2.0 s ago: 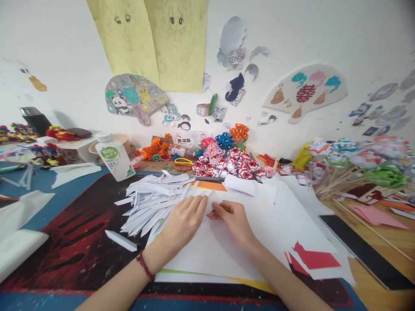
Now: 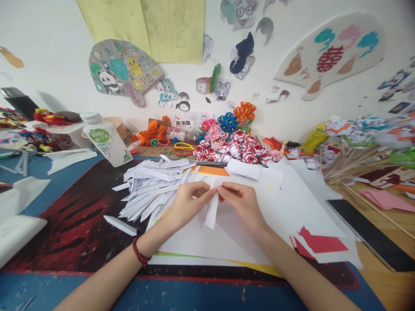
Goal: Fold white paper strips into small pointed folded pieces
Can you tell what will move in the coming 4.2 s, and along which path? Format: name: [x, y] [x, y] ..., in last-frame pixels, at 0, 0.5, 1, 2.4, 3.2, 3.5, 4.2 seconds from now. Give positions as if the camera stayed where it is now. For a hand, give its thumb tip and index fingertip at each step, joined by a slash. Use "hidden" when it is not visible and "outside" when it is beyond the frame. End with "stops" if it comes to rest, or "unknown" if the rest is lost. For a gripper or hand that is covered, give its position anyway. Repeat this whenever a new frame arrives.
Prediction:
small white paper strip: [213, 205] [212, 209] [212, 209] [210, 208] [208, 208] [208, 210] [206, 213]
left hand: [216, 190]/[217, 198] [212, 185]/[211, 192] [214, 187]/[210, 191] [212, 186]/[210, 190] [214, 189]/[211, 194] [213, 189]/[211, 195] [208, 190]/[206, 197]
right hand: [219, 187]/[218, 194] [218, 189]/[217, 198] [218, 191]/[217, 200] [219, 191]/[215, 197] [219, 192]/[217, 201] [219, 192]/[218, 201] [216, 196]/[216, 203]

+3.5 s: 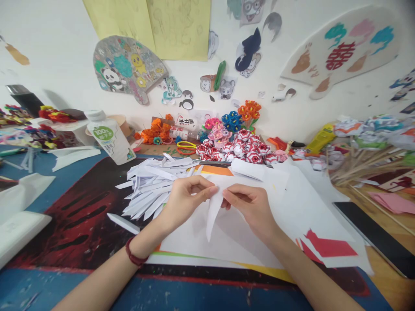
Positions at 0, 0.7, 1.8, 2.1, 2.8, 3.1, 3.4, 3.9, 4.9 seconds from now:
small white paper strip: [213, 210] [211, 213] [216, 227] [218, 222] [230, 191] [225, 183] [226, 174] [221, 186] [220, 202]
left hand: [219, 189]/[216, 195] [212, 190]/[210, 197] [219, 194]/[215, 207] [223, 193]/[218, 209] [223, 195]/[216, 210] [218, 184]/[208, 200] [218, 175]/[210, 193] [219, 181]/[213, 179] [212, 187]/[211, 192]
right hand: [224, 192]/[223, 201] [221, 196]/[221, 203] [221, 195]/[225, 209] [224, 192]/[226, 203] [242, 174]/[241, 183] [240, 167]/[236, 174] [236, 164]/[223, 160] [220, 181]/[214, 183] [218, 190]/[232, 204]

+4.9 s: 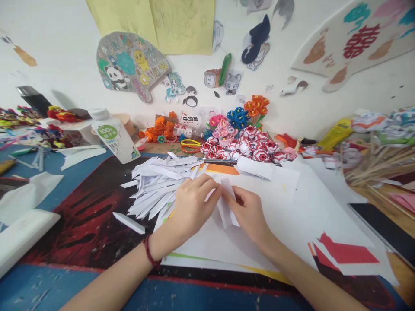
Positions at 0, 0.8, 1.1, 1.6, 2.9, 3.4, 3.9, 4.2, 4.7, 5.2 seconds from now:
small white paper strip: [226, 203] [226, 205] [228, 204] [224, 209] [226, 211] [227, 213] [227, 213] [228, 213] [228, 215] [228, 217]
left hand: [218, 187]/[216, 192] [220, 185]/[218, 191] [224, 189]/[220, 182] [214, 185]/[217, 188] [222, 187]/[220, 191] [225, 186]/[223, 192] [223, 186]/[221, 191] [222, 184]/[220, 192] [225, 188]/[222, 191] [224, 192]/[221, 194]
right hand: [224, 190]/[239, 205] [224, 193]/[238, 207] [226, 192]/[234, 206] [221, 194]/[228, 206] [219, 196]/[227, 209] [218, 198]/[231, 211] [220, 195]/[230, 210] [220, 196]/[228, 211] [219, 196]/[226, 211] [218, 199]/[227, 213]

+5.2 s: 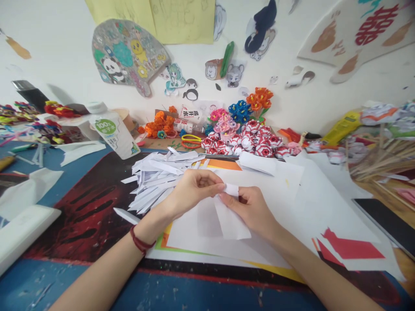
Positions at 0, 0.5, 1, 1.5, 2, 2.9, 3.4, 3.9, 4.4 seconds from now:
left hand: [227, 188]/[223, 189] [226, 188]/[223, 189] [224, 182]/[221, 188] [221, 182]/[211, 195] [221, 185]/[208, 198] [226, 186]/[215, 200] [226, 187]/[212, 200] [221, 185]/[216, 194] [224, 185]/[219, 192]
right hand: [220, 195]/[230, 209] [219, 196]/[232, 211] [219, 195]/[231, 209] [219, 197]/[236, 211] [219, 199]/[237, 212] [223, 195]/[226, 209] [223, 195]/[235, 212] [221, 198]/[231, 210] [222, 196]/[239, 212]

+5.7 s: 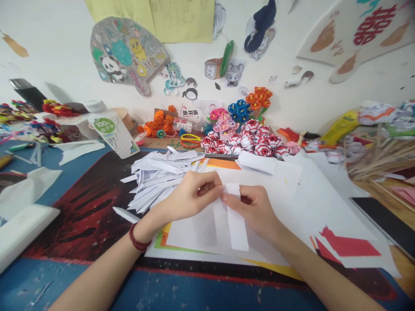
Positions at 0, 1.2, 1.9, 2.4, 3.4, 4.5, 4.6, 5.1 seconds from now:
small white paper strip: [230, 217] [234, 208] [235, 210] [234, 220] [234, 222] [230, 174] [231, 166] [235, 165]
left hand: [223, 189]/[219, 198] [223, 185]/[218, 195] [223, 180]/[218, 192] [223, 190]/[218, 199] [222, 189]/[216, 198] [212, 165]/[207, 169] [215, 167]/[209, 169] [226, 181]/[218, 191]
right hand: [222, 195]/[239, 211] [228, 188]/[230, 200] [227, 189]/[230, 202] [223, 198]/[226, 210] [223, 200]/[236, 212] [228, 184]/[226, 185] [229, 182]/[227, 187] [231, 179]/[232, 189]

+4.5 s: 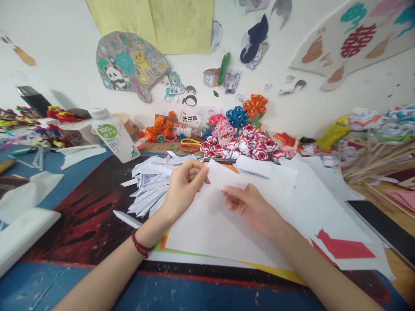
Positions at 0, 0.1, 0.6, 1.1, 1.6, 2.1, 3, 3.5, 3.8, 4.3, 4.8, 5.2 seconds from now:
small white paper strip: [227, 177] [228, 169] [232, 168] [231, 170] [228, 170] [225, 170] [226, 171] [233, 166] [235, 166] stops
left hand: [210, 169]/[206, 172] [213, 171]/[207, 172] [224, 184]/[216, 194] [219, 190]/[222, 166] [219, 195]/[226, 194] [222, 187]/[218, 181] [227, 188]/[211, 198] [228, 188]/[221, 197] [227, 188]/[220, 195] [227, 189]/[218, 197] [228, 190]/[217, 199] [225, 186]/[219, 190]
right hand: [226, 187]/[223, 188] [227, 185]/[225, 190] [229, 182]/[230, 192] [234, 180]/[238, 196] [231, 182]/[236, 196] [229, 185]/[230, 197] [226, 189]/[228, 201] [229, 187]/[231, 197] stops

